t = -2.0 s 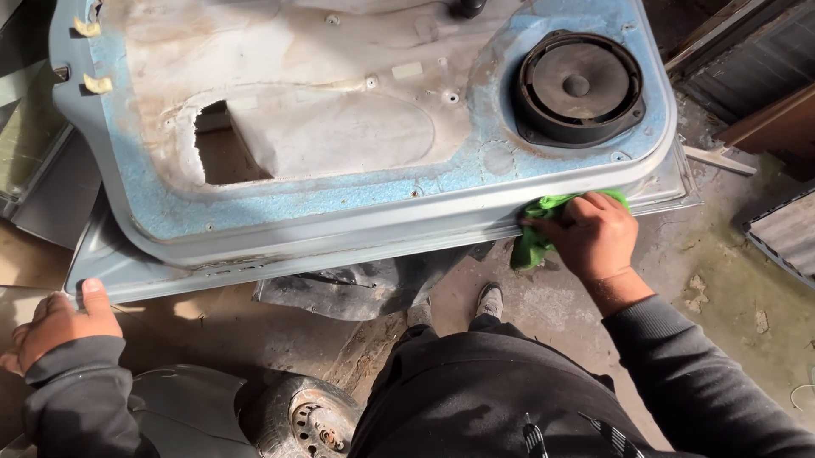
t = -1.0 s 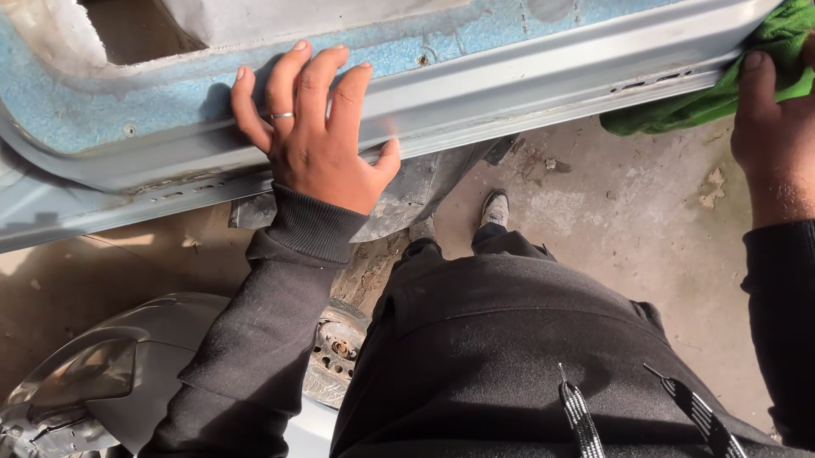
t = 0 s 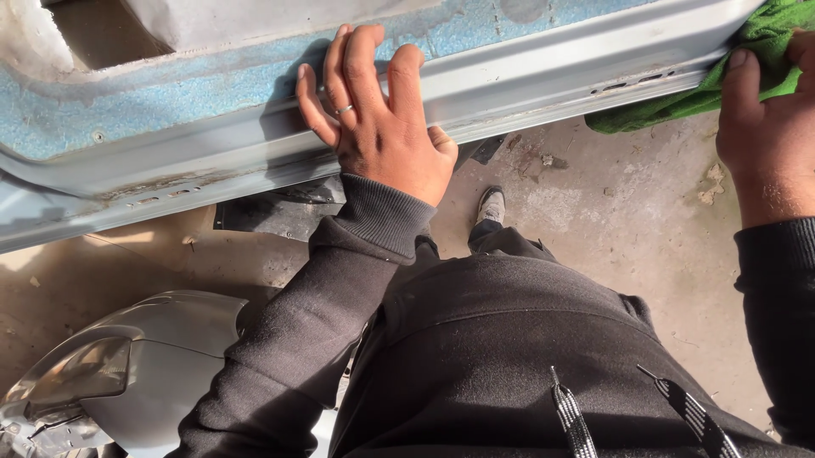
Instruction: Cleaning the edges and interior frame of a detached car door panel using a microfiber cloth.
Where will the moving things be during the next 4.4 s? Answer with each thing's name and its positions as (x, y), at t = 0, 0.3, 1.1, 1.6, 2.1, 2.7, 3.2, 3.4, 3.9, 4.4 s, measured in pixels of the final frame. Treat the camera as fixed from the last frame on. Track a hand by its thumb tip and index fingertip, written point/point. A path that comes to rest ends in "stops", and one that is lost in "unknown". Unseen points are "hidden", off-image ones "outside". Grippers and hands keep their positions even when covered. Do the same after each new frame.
green microfiber cloth: (713, 84) (710, 89) (652, 102) (521, 116) (566, 99) (801, 29) (790, 30) (768, 62) (782, 50) outside
left hand: (414, 122)/(411, 71) (397, 134)/(385, 82) (360, 317)/(360, 337) (356, 320)/(365, 310) (374, 292)/(369, 292) (426, 256)/(420, 260) (502, 128)/(497, 135) (513, 131)/(513, 136) (504, 127)/(515, 141) (486, 147)/(486, 157)
right hand: (765, 56)/(781, 46) (760, 59)/(771, 49) (679, 89)/(700, 73) (515, 134)/(504, 123) (546, 146)/(542, 115) (759, 93)/(795, 34) (774, 79)/(797, 7) (768, 103)/(791, 16) (787, 90)/(793, 24) outside/(802, 36)

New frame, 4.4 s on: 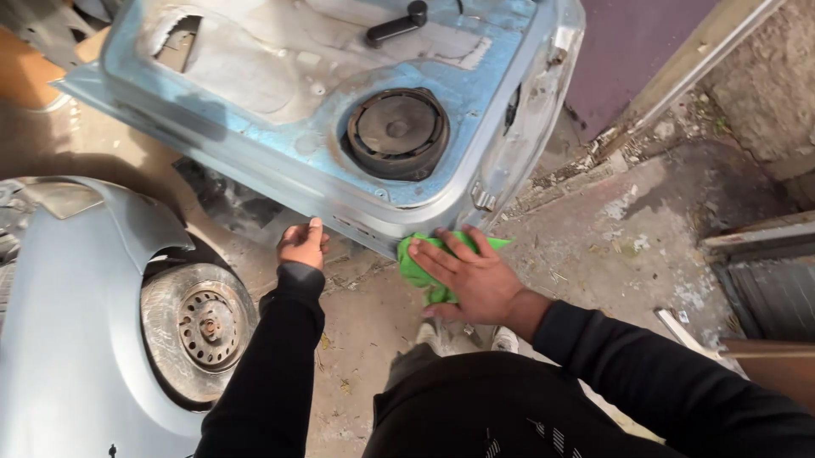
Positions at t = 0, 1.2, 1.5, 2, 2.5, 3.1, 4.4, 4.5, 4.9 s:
green microfiber cloth: (427, 261) (451, 287) (377, 225) (473, 223) (462, 227) (471, 234) (409, 241) (428, 267) (442, 276)
left hand: (314, 224)/(314, 232) (336, 222)/(338, 222) (335, 221)/(337, 222) (332, 219)/(334, 223) (326, 220)/(332, 227) (325, 220)/(329, 226) (330, 222)/(334, 225) stops
right hand: (422, 319)/(412, 250) (468, 259)/(472, 254) (383, 256)/(381, 236) (464, 231)/(474, 218) (457, 237)/(460, 227) (470, 220)/(474, 215) (432, 276)/(419, 266) (428, 276)/(414, 265) (446, 271)/(433, 265)

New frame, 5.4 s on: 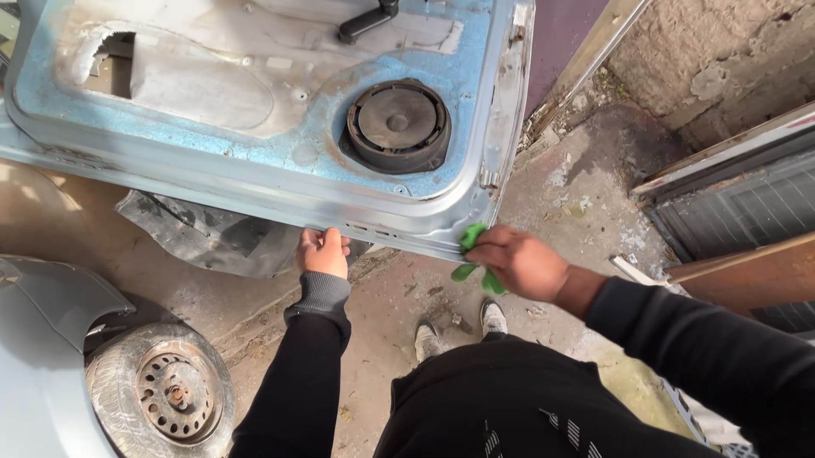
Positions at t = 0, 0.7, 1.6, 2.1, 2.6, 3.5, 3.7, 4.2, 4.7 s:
green microfiber cloth: (475, 254) (471, 263) (560, 308) (557, 305) (557, 286) (501, 251) (509, 240) (519, 286) (518, 324)
left hand: (333, 230)/(336, 234) (333, 231)/(336, 235) (330, 229)/(322, 233) (491, 260)/(480, 252) (484, 258)/(481, 257) (459, 250)/(446, 251) (461, 255)/(449, 253) (481, 259)/(471, 250) (459, 249)/(460, 256)
right hand: (475, 257)/(466, 253) (472, 269)/(476, 266) (574, 260)/(561, 265) (550, 306)/(549, 289) (551, 281)/(550, 272) (504, 240)/(491, 223) (500, 239)/(495, 228) (517, 279)/(518, 261) (514, 327)/(519, 314)

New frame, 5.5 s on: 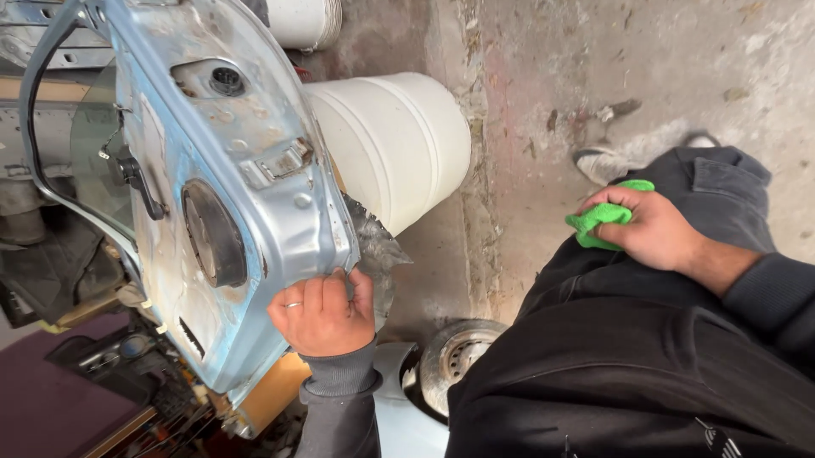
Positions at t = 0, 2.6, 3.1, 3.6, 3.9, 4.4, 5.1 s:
green microfiber cloth: (604, 219) (563, 303) (567, 308) (600, 312) (643, 310) (797, 248) (372, 210)
right hand: (603, 235)/(585, 216) (290, 271)/(273, 241) (285, 299)/(291, 288) (444, 367)/(433, 350) (648, 314)/(646, 295) (813, 237)/(810, 203) (368, 227)/(368, 201)

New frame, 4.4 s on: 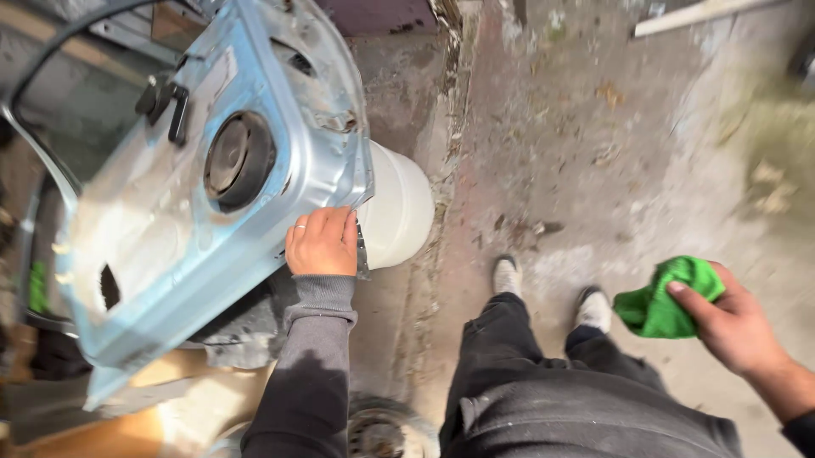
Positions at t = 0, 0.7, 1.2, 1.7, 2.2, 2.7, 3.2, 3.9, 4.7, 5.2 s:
green microfiber cloth: (667, 300) (393, 190) (379, 191) (365, 188) (380, 125) (394, 166) (396, 161) (400, 152) (367, 158) (375, 153)
left hand: (348, 217)/(344, 209) (364, 228)/(381, 235) (359, 221)/(378, 229) (367, 222)/(384, 232) (368, 221)/(384, 231) (368, 221)/(384, 232) (370, 220)/(386, 230) (371, 222)/(388, 232) (382, 222)/(396, 233) (379, 224)/(395, 236)
right hand: (676, 291)/(674, 272) (384, 204)/(391, 184) (388, 193)/(374, 194) (364, 181)/(357, 193) (390, 162)/(380, 166) (392, 177)/(378, 182) (399, 160)/(383, 159) (396, 153)/(385, 148) (377, 180)/(369, 176) (358, 215)/(353, 215)

